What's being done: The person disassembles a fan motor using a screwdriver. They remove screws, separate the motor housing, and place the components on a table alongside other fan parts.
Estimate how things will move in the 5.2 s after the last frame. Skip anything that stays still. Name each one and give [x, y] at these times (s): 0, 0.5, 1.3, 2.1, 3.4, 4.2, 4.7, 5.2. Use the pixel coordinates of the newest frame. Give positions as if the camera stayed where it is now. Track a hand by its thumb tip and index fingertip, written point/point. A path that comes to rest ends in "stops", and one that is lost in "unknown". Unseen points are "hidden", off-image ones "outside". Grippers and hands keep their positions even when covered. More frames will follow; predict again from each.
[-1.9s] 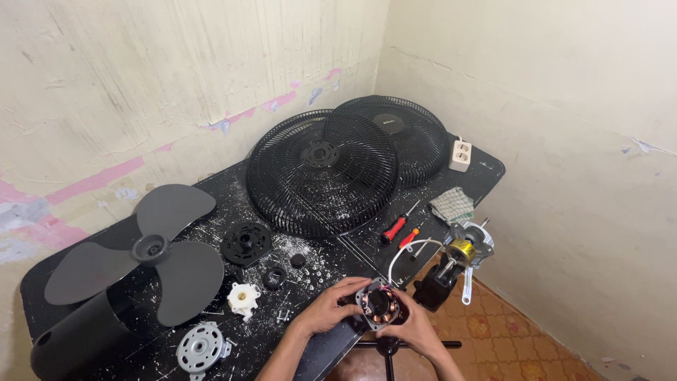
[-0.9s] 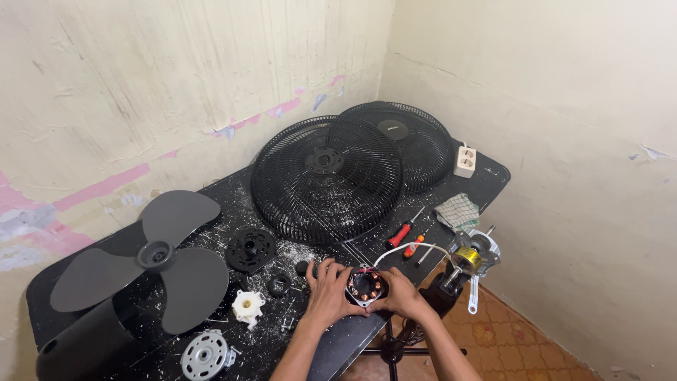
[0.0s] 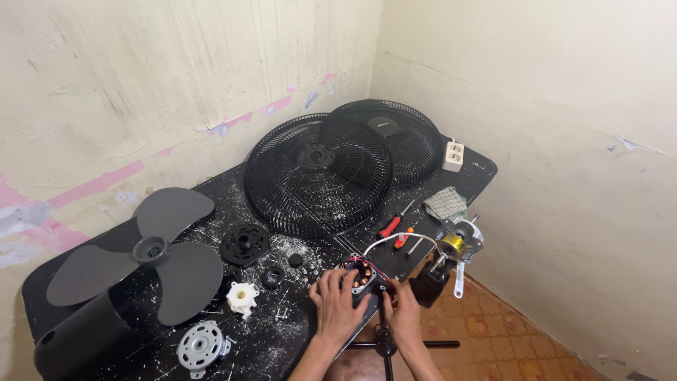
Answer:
black fan stand with motor rotor and bracket: [431, 282] [431, 282] [431, 282] [424, 268] [429, 273] [424, 283] stops
left hand: [369, 298]/[352, 269] [363, 297]/[336, 257] [365, 296]/[336, 260] [436, 287]/[427, 251] [433, 282]/[426, 237] [407, 232]/[406, 229] [360, 289]/[345, 291] [318, 335]/[310, 334]
right hand: [384, 293]/[390, 280] [390, 288]/[394, 276] [395, 292]/[396, 267] [409, 291]/[426, 263] [496, 257]/[493, 231] [476, 251]/[467, 234] [493, 278]/[498, 278] [361, 324]/[355, 304]

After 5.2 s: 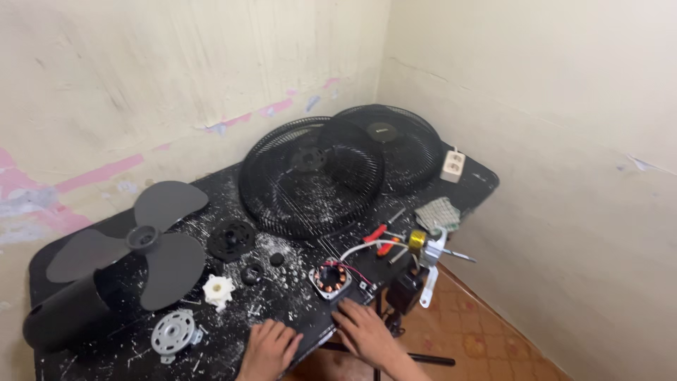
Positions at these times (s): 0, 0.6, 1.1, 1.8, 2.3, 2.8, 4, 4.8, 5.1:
left hand: [298, 340]/[290, 338] [309, 335]/[295, 337] [312, 332]/[296, 340] [194, 353]/[188, 344] [164, 346]/[152, 335] [164, 343]/[157, 335] [164, 341]/[159, 330] [148, 347]/[150, 336] [143, 345]/[141, 325]
right hand: [339, 332]/[334, 312] [335, 330]/[328, 309] [333, 325]/[328, 310] [341, 325]/[345, 316] [348, 321]/[348, 314] [345, 323]/[345, 315] [345, 325]/[345, 316] [351, 320]/[352, 314] [371, 303]/[377, 299]

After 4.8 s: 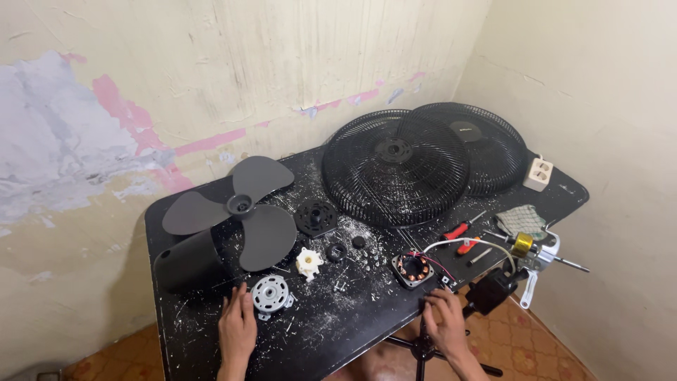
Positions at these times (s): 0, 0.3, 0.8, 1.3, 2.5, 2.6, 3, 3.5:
black fan stand with motor rotor and bracket: [492, 290] [492, 290] [492, 290] [495, 280] [496, 267] [498, 265] [494, 264] [500, 267]
left hand: [247, 294]/[244, 286] [251, 290]/[247, 274] [258, 254]/[279, 226] [383, 323]/[376, 293] [385, 316]/[383, 290] [389, 316]/[386, 288] [397, 292]/[382, 255] [419, 276]/[401, 229]
right hand: [426, 305]/[428, 299] [457, 291]/[464, 287] [564, 291]/[561, 293] [482, 286]/[513, 266] [471, 269]/[501, 264] [471, 265]/[502, 261] [468, 264]/[497, 264] [473, 266]/[489, 264]

